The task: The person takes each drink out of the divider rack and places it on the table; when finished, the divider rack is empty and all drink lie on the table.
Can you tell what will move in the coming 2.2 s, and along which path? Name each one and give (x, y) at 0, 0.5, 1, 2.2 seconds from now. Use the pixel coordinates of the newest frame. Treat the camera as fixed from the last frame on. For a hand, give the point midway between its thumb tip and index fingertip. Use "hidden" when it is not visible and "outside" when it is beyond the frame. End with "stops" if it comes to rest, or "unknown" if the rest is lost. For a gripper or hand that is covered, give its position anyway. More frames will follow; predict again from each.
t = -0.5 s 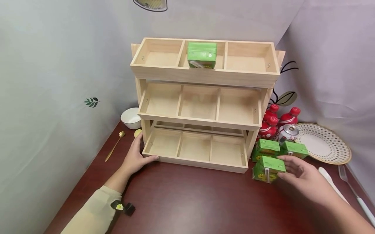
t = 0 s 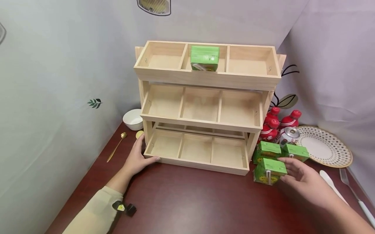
right hand: (279, 170) (293, 152) (278, 102) unknown

